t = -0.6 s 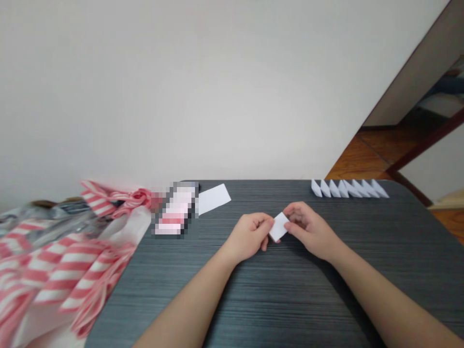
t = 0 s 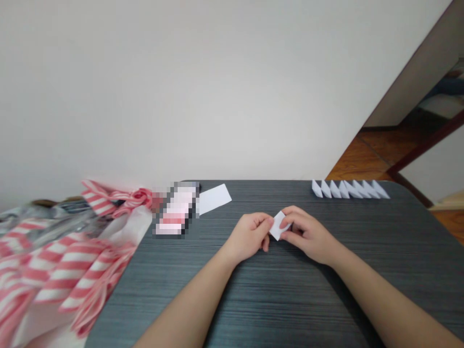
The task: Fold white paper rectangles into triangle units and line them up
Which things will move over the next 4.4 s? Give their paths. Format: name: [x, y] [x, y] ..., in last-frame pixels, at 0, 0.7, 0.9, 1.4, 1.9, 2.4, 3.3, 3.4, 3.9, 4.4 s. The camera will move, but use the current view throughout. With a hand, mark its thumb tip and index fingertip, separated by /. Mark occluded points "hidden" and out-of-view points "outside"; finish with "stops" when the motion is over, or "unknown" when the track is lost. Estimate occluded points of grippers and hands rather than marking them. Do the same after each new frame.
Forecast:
left hand: [276, 220]/[275, 235] [283, 232]/[284, 238] [281, 227]/[283, 239] [279, 224]/[278, 238] [278, 223]/[277, 238] [280, 225]/[283, 238] [278, 224]/[281, 241] [279, 225]/[282, 239] [278, 225]/[279, 242] [281, 227]/[281, 239]
right hand: [282, 235]/[282, 232] [288, 220]/[290, 228] [287, 219]/[289, 228] [283, 226]/[285, 208] [284, 225]/[284, 227] [286, 222]/[286, 225] [285, 222]/[285, 226] [285, 223]/[285, 227] [283, 226]/[286, 233] [283, 226]/[286, 236]

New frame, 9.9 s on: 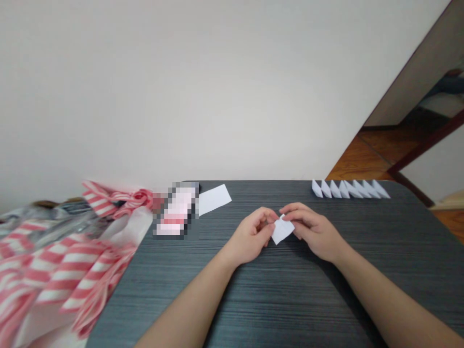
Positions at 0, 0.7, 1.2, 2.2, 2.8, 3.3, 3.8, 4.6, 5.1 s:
folded white paper: [282, 229] [281, 235] [280, 228] [274, 223] stops
left hand: [278, 226]/[278, 222] [281, 231]/[285, 236] [279, 227]/[275, 226] [276, 220]/[273, 225] [282, 225]/[283, 229] [281, 223]/[280, 232] [280, 222]/[278, 232] [279, 222]/[280, 235] [279, 222]/[280, 238]
right hand: [291, 224]/[282, 223] [285, 225]/[279, 225] [285, 227]/[292, 235] [284, 234]/[282, 232] [289, 222]/[287, 226] [287, 223]/[284, 216] [288, 223]/[288, 233] [287, 221]/[290, 234] [284, 224]/[289, 236]

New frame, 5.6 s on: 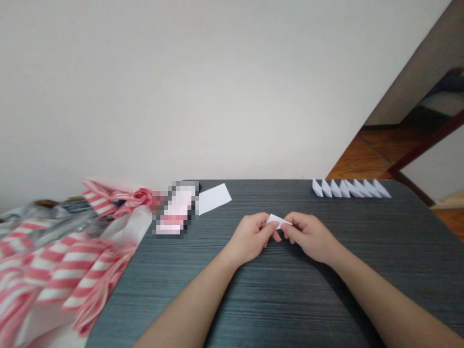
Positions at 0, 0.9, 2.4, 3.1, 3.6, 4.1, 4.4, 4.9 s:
left hand: [278, 223]/[278, 239] [281, 228]/[280, 239] [279, 223]/[277, 232] stops

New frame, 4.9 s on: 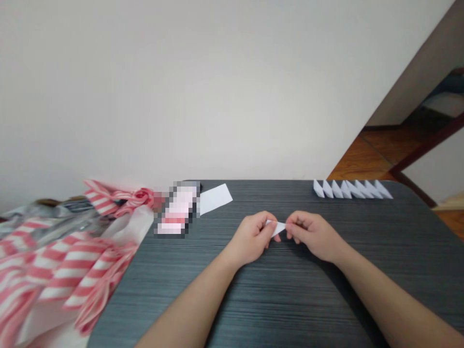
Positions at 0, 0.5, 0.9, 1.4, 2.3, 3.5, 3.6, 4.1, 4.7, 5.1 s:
left hand: [278, 223]/[278, 232] [279, 222]/[279, 231] [281, 225]/[279, 232] [280, 223]/[279, 230] [279, 229]/[278, 243] [280, 228]/[279, 242] [280, 228]/[279, 242] [279, 225]/[279, 237] [285, 231]/[288, 235] [285, 231]/[285, 227]
right hand: [286, 227]/[288, 234] [284, 228]/[287, 236] [285, 228]/[287, 236] [285, 227]/[289, 236] [288, 223]/[292, 233] [288, 224]/[292, 234] [288, 224]/[292, 233] [288, 225]/[290, 233] [286, 224]/[285, 224] [286, 223]/[285, 227]

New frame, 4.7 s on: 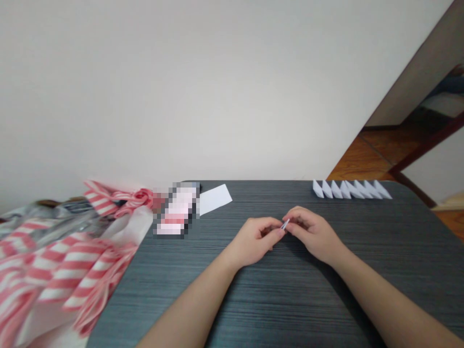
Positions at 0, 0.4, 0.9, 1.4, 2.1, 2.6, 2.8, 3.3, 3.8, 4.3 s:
folded white paper: [284, 225] [281, 224] [279, 228] [282, 230] [283, 236] [283, 236] [281, 231] [280, 229] [278, 224] [280, 223]
left hand: [285, 232]/[288, 235] [285, 232]/[284, 228] [286, 236]/[274, 229] [281, 228]/[279, 235] [282, 232]/[277, 244] [282, 234]/[280, 247] [280, 230]/[279, 244] [280, 229]/[280, 243] [278, 225]/[277, 239] [275, 221]/[279, 236]
right hand: [286, 225]/[284, 224] [285, 224]/[285, 228] [286, 225]/[290, 229] [285, 225]/[287, 229] [284, 227]/[284, 232] [284, 225]/[285, 233] [283, 227]/[284, 233] [283, 226]/[285, 233] [284, 228]/[287, 236] [287, 224]/[292, 235]

